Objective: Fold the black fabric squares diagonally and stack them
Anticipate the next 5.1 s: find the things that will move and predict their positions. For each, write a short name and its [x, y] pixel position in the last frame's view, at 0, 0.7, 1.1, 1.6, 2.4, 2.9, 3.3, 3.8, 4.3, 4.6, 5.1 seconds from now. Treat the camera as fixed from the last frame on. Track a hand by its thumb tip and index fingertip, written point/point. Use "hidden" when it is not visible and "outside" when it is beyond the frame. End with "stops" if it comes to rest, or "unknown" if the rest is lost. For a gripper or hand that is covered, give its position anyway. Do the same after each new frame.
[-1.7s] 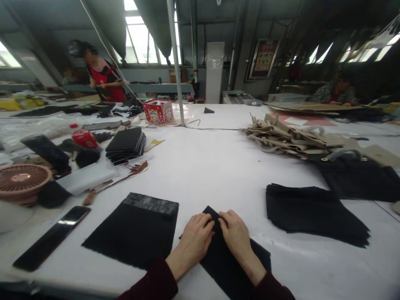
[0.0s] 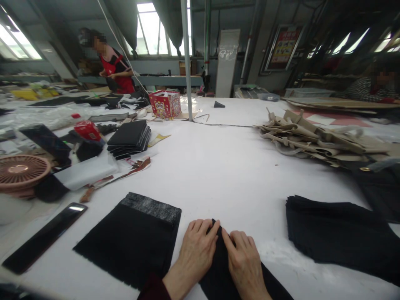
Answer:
black fabric square: [227, 272] [232, 280] [238, 292] outside outside outside outside outside outside stops
left hand: [213, 237]/[222, 223] [210, 235]/[221, 222] [213, 241]/[224, 227] [214, 246]/[230, 233] [226, 257]/[244, 246] [236, 267]/[254, 256] [242, 273]/[262, 264] [250, 282]/[272, 274] [253, 284]/[285, 282] [255, 286]/[289, 287] [256, 287]/[289, 285]
right hand: [231, 243]/[221, 230] [232, 243]/[222, 230] [234, 242]/[227, 232] [243, 252]/[234, 243] [260, 270]/[248, 258] [273, 282]/[259, 270] [284, 290]/[270, 279] outside/[280, 287] outside/[287, 293] outside outside/[299, 297]

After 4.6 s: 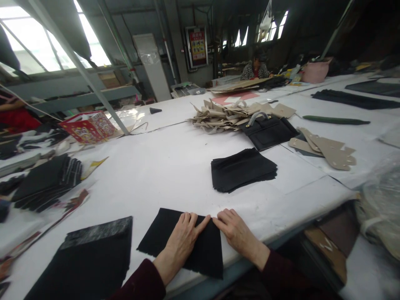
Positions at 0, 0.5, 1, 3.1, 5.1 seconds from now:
black fabric square: [186, 241] [184, 240] [186, 241] [238, 169] [238, 169]
black fabric square: [82, 263] [82, 263] [82, 263] [83, 267] [109, 277]
left hand: [193, 229]/[210, 215] [193, 229]/[210, 215] [171, 218]/[181, 212] [105, 252]/[110, 251] unknown
right hand: [219, 225]/[212, 222] [224, 225]/[211, 217] [219, 227]/[209, 219] [178, 196]/[179, 194] [145, 215]/[143, 227]

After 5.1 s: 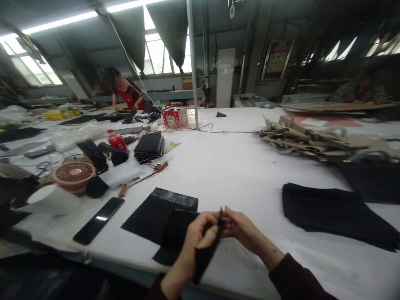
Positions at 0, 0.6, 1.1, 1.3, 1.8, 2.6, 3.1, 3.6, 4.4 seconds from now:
black fabric square: [188, 240] [253, 257] [247, 250] [244, 248] [242, 244] [241, 242] [243, 244] [243, 247] [246, 253]
right hand: [224, 207]/[216, 216] [243, 222]/[243, 226] [242, 218]/[236, 216] [242, 221]/[235, 214] [242, 224]/[233, 215] [242, 223]/[233, 215] [242, 222]/[233, 215] [241, 220]/[235, 216] [249, 227]/[242, 221]

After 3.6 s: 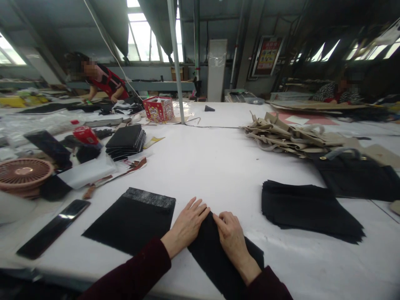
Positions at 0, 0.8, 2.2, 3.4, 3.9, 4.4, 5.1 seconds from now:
left hand: [203, 219]/[211, 209] [205, 226]/[216, 214] [217, 235]/[232, 226] [231, 246]/[246, 239] [233, 250]/[252, 243] [234, 249]/[255, 245] [221, 229]/[229, 227]
right hand: [218, 221]/[213, 217] [226, 228]/[219, 222] [241, 241]/[233, 233] [258, 257]/[249, 247] [260, 261]/[252, 248] [274, 270]/[263, 259] [267, 267]/[260, 253]

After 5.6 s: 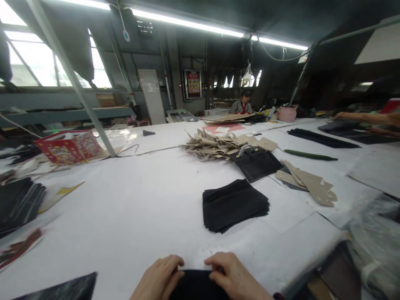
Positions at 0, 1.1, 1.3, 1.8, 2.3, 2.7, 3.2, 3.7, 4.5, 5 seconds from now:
black fabric square: [195, 288] [231, 201] [231, 201] [216, 208] stops
black fabric square: [59, 291] [59, 291] [59, 291] [59, 291] outside hidden hidden hidden outside outside
left hand: [180, 271]/[182, 274] [215, 194]/[215, 192] [213, 192]/[212, 187] [176, 222]/[174, 217] outside outside unknown
right hand: [217, 272]/[206, 261] [238, 185]/[235, 186] [233, 185]/[229, 181] [230, 192]/[230, 178] unknown

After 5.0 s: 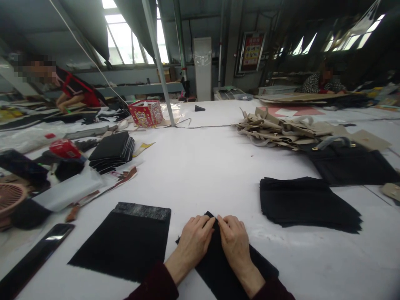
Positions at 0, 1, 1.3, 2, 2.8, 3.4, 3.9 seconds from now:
black fabric square: [224, 261] [219, 249] [219, 246] [218, 245] [218, 247] [214, 252] [218, 258]
left hand: [211, 230]/[217, 221] [206, 229]/[215, 216] [206, 228]/[215, 215] [208, 227]/[214, 214] [205, 224]/[211, 212] [201, 220]/[210, 211] [200, 224]/[214, 212]
right hand: [223, 225]/[216, 218] [221, 229]/[216, 219] [221, 228]/[215, 219] [221, 229]/[215, 219] [221, 229]/[214, 220] [214, 218]/[209, 212] [223, 226]/[216, 218]

